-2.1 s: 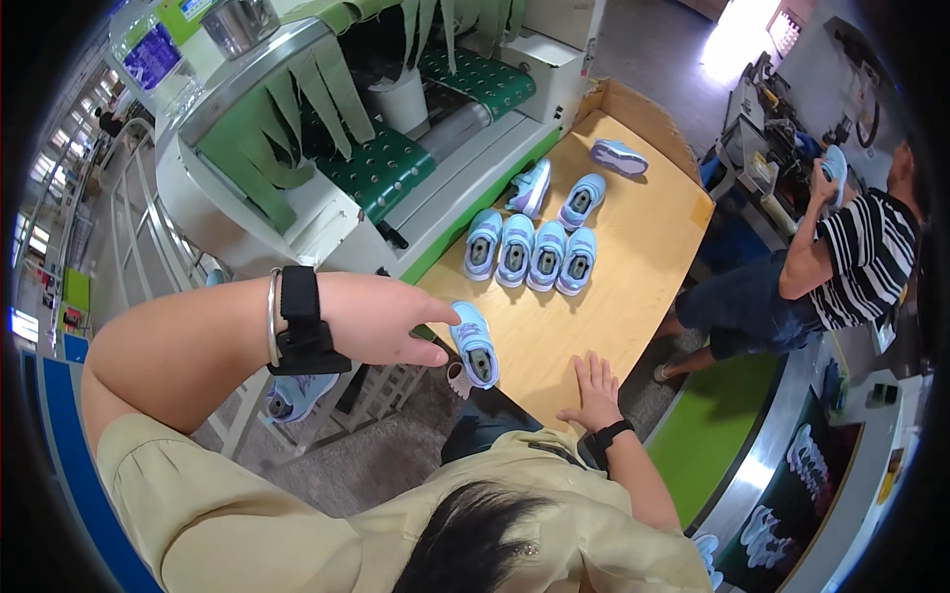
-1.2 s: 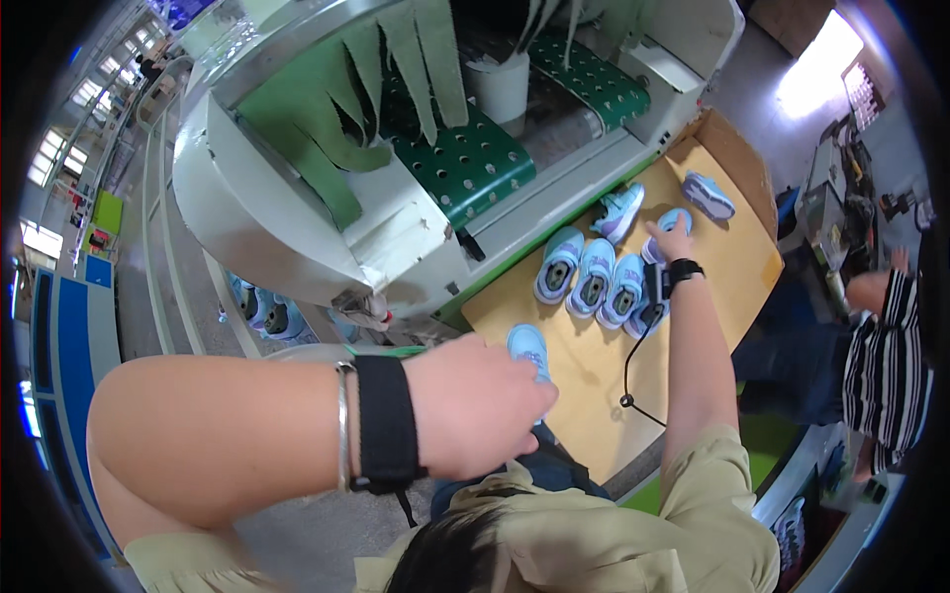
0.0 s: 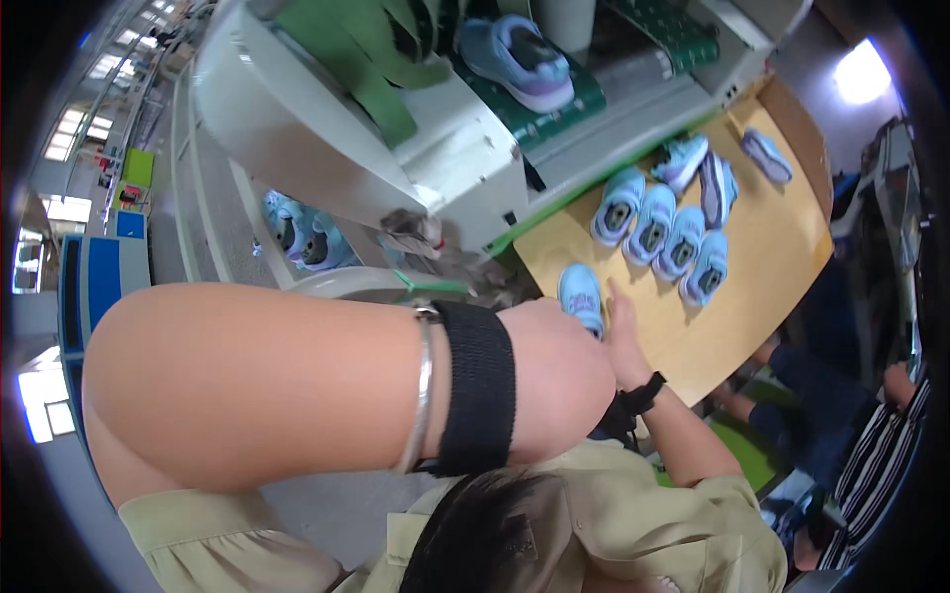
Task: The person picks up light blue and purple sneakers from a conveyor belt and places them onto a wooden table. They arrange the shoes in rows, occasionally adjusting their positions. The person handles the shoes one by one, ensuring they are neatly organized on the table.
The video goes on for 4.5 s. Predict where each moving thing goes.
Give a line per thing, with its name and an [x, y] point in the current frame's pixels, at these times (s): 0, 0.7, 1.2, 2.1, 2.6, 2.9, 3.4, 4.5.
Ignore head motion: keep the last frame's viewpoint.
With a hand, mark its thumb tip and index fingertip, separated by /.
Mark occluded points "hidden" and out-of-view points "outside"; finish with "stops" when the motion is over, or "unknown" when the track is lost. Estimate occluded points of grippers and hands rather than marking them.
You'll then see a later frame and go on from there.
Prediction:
light blue and purple sneaker: [582, 301] [717, 86] outside hidden hidden hidden hidden hidden
light blue and purple sneaker: [678, 243] [678, 243] [678, 243] [683, 241] [672, 305] [682, 373] stops
light blue and purple sneaker: [705, 268] [705, 268] hidden hidden [703, 294] [711, 354] stops
light blue and purple sneaker: hidden hidden hidden hidden [761, 223] [761, 223] [761, 223] [737, 294]
left hand: [561, 431]/[532, 401] [573, 419]/[576, 374] [582, 416]/[594, 366] [570, 404]/[592, 345] stops
right hand: [573, 325]/[604, 278] [740, 118]/[766, 88] [664, 98]/[680, 75] [673, 239]/[702, 228] [678, 327]/[695, 307] [685, 400]/[701, 379] [696, 381]/[705, 356] [742, 329]/[751, 294]

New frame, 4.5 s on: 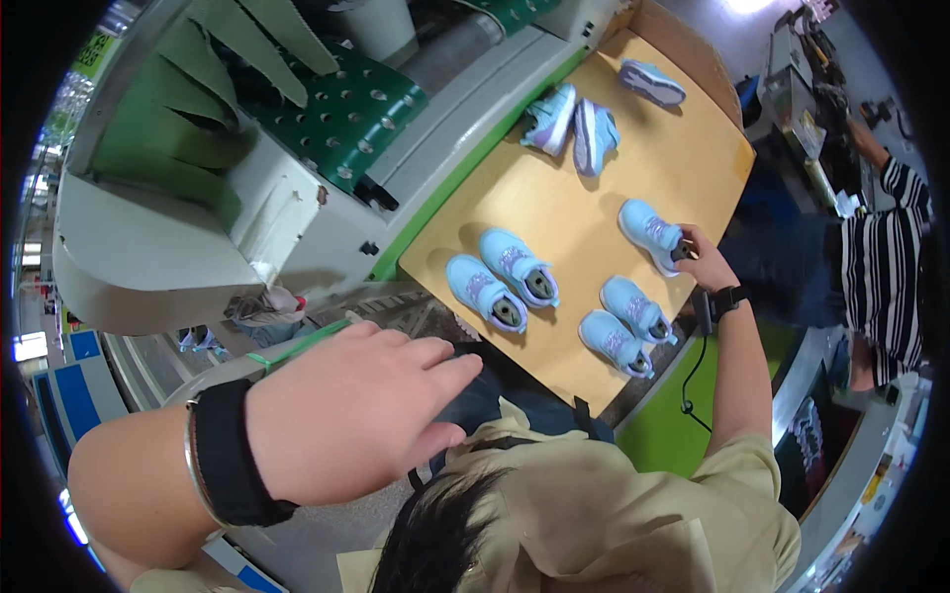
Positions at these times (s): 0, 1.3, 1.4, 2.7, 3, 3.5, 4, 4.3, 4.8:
light blue and purple sneaker: [549, 119] [549, 119] [549, 119] [549, 119] [549, 119] [568, 129] [754, 279] [688, 268] [687, 269]
light blue and purple sneaker: [594, 136] [594, 136] [594, 136] [660, 274] [657, 285] stops
light blue and purple sneaker: [653, 236] [609, 229] [594, 220] [527, 197] stops
left hand: [444, 440]/[461, 366] [453, 445]/[465, 377] [453, 445]/[465, 376] [442, 434]/[459, 365] [448, 438]/[467, 370] [451, 452]/[467, 379] [445, 436]/[460, 366] [439, 418]/[449, 348] [451, 440]/[460, 370]
right hand: [676, 266]/[674, 227] [629, 253]/[625, 217] [616, 244]/[612, 207] [671, 301]/[671, 263] [671, 184]/[672, 167] [567, 141]/[590, 119] [789, 297]/[769, 259] [706, 264]/[691, 255] [644, 132]/[670, 126]

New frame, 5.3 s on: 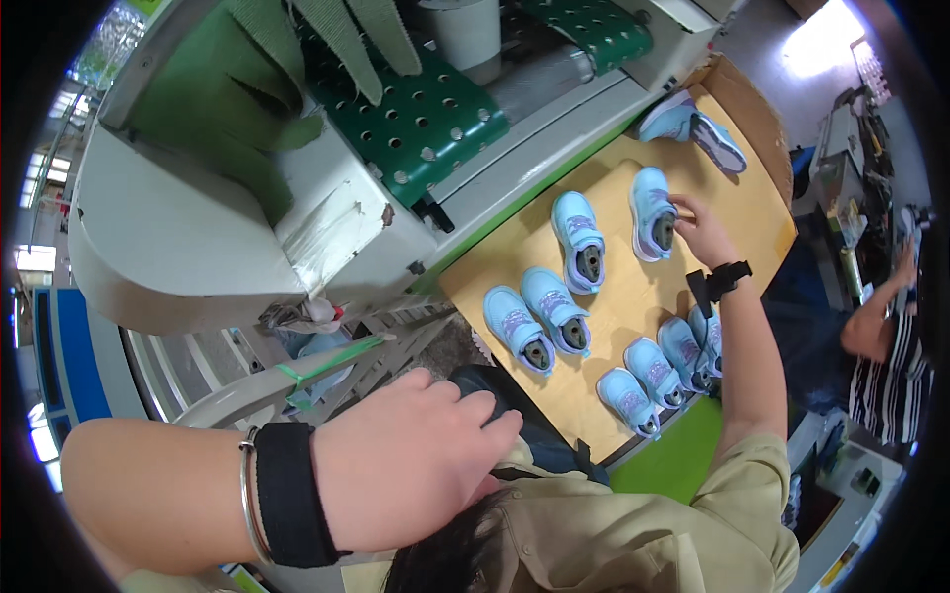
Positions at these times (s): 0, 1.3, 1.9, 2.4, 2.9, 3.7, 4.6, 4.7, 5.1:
light blue and purple sneaker: [579, 242] [578, 232] outside outside outside outside hidden hidden hidden
light blue and purple sneaker: [667, 117] [667, 117] [667, 117] [667, 117] [667, 117] [675, 114] [656, 288] stops
light blue and purple sneaker: [652, 213] [385, 88] [385, 88] [385, 88] [385, 88] [385, 88] hidden hidden hidden
light blue and purple sneaker: hidden [757, 186] [757, 186] [670, 217] [643, 254] [589, 274] stops
left hand: [480, 489]/[500, 425] [482, 481]/[506, 416] [479, 486]/[506, 417] [474, 496]/[503, 423] [475, 493]/[512, 420] [480, 501]/[520, 439] [473, 490]/[498, 423] stops
right hand: [678, 227]/[671, 199] [567, 231]/[597, 193] [584, 27]/outside [596, 245]/[640, 195] [618, 281]/[649, 254] [646, 139]/[640, 131] [610, 393]/[611, 361] [596, 413]/[599, 383] [598, 402]/[604, 368]

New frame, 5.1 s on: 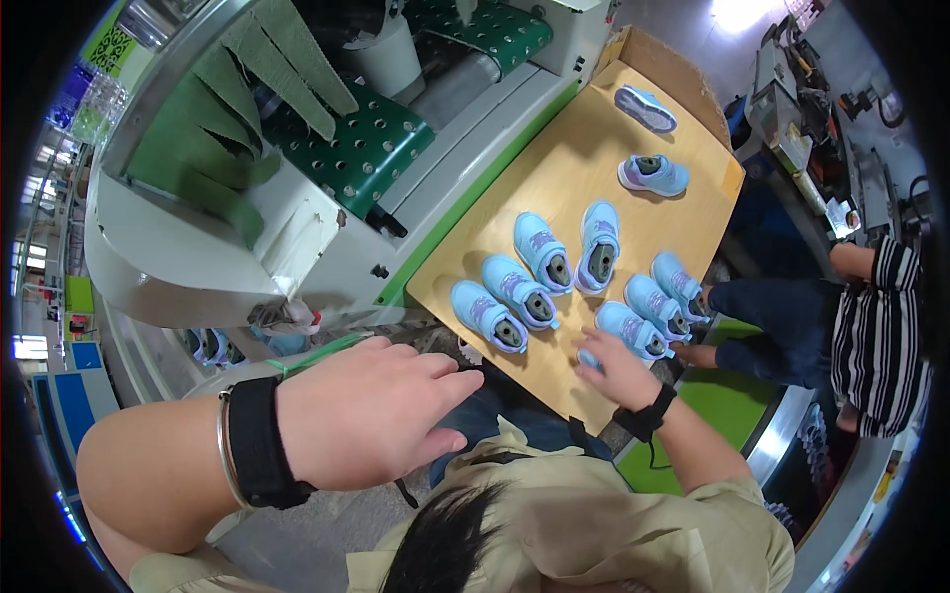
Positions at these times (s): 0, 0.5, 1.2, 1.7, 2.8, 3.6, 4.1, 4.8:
light blue and purple sneaker: [592, 357] [611, 366] stops
light blue and purple sneaker: [653, 175] [649, 173] [649, 205] [547, 258] [496, 297] [469, 5] outside outside
light blue and purple sneaker: hidden hidden hidden hidden [592, 119] [598, 127] [600, 130] [627, 120]
left hand: [456, 444]/[466, 379] [462, 445]/[473, 379] [456, 442]/[473, 379] [456, 445]/[469, 382] [461, 444]/[470, 376] [464, 443]/[472, 391] [480, 454]/[484, 399] [485, 448]/[485, 398]
right hand: [582, 372]/[581, 339] [648, 160]/[682, 170] [649, 225]/[674, 206] [584, 299]/[605, 248] [524, 343]/[528, 292] [508, 46]/outside [599, 168]/[613, 135] [627, 143]/[636, 120]

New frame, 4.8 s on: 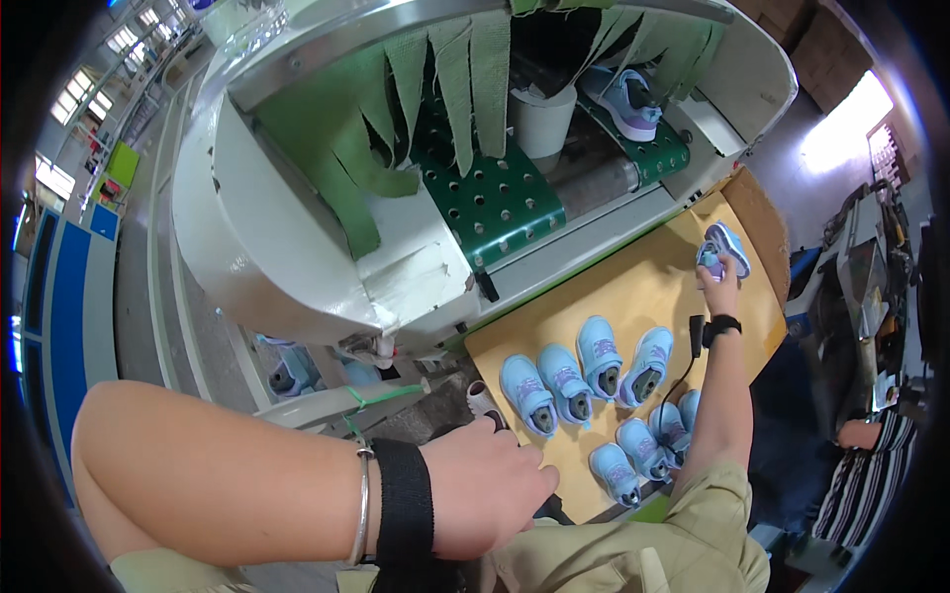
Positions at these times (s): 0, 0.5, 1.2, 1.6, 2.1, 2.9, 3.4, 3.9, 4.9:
light blue and purple sneaker: [732, 246] [732, 246] [732, 246] [732, 246] [732, 246] [719, 260] [688, 452] [622, 497] [595, 500]
light blue and purple sneaker: [711, 258] [650, 258] [515, 151] [515, 151] [515, 151] hidden hidden hidden hidden
light blue and purple sneaker: hidden hidden [684, 296] [666, 290] [629, 299] stops
left hand: [523, 526]/[531, 482] [502, 515]/[514, 474] [510, 523]/[530, 468] [505, 515]/[523, 465] [508, 521]/[525, 464] [516, 514]/[529, 462] [628, 482]/[603, 341] [534, 464]/[552, 388] [509, 509]/[539, 451]
right hand: [700, 274]/[715, 255] [623, 316]/[678, 264] [618, 263]/[639, 242] [659, 284]/[665, 301] [632, 286]/[646, 271] [715, 267]/[720, 286] [677, 418]/[693, 385] [516, 500]/[576, 442] [592, 520]/[607, 491]

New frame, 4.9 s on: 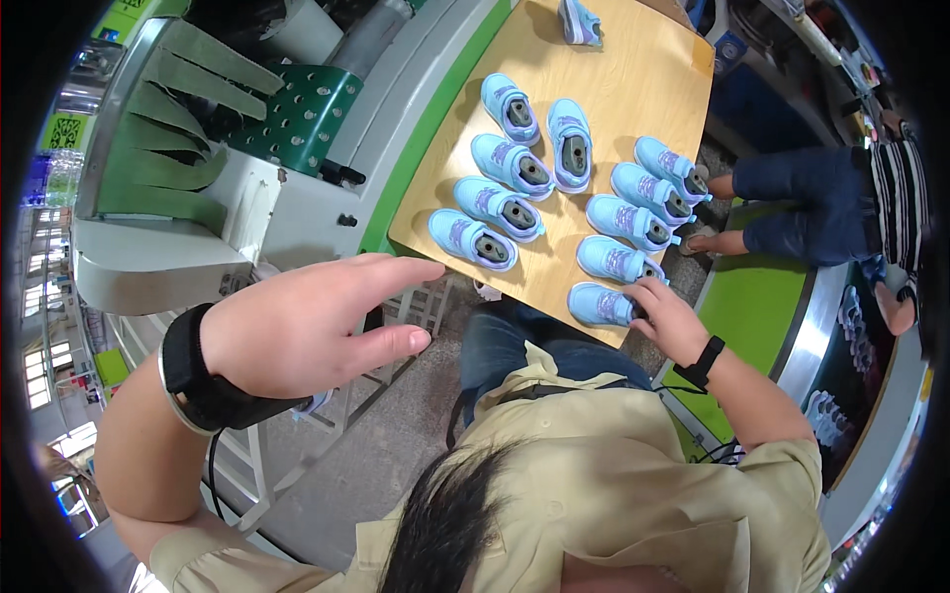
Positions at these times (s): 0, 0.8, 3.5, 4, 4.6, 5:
light blue and purple sneaker: [617, 261] [604, 289] stops
light blue and purple sneaker: [603, 305] [600, 331] stops
light blue and purple sneaker: [570, 145] [570, 145] [570, 145] [571, 142] [542, 149] [542, 149]
light blue and purple sneaker: [509, 108] [509, 108] [621, 248] [569, 206] [569, 206] hidden
right hand: [634, 333]/[627, 293] [626, 320]/[624, 282] [658, 287]/[670, 263] [589, 171]/[603, 140] [562, 188]/[562, 140] [556, 189]/[562, 143]

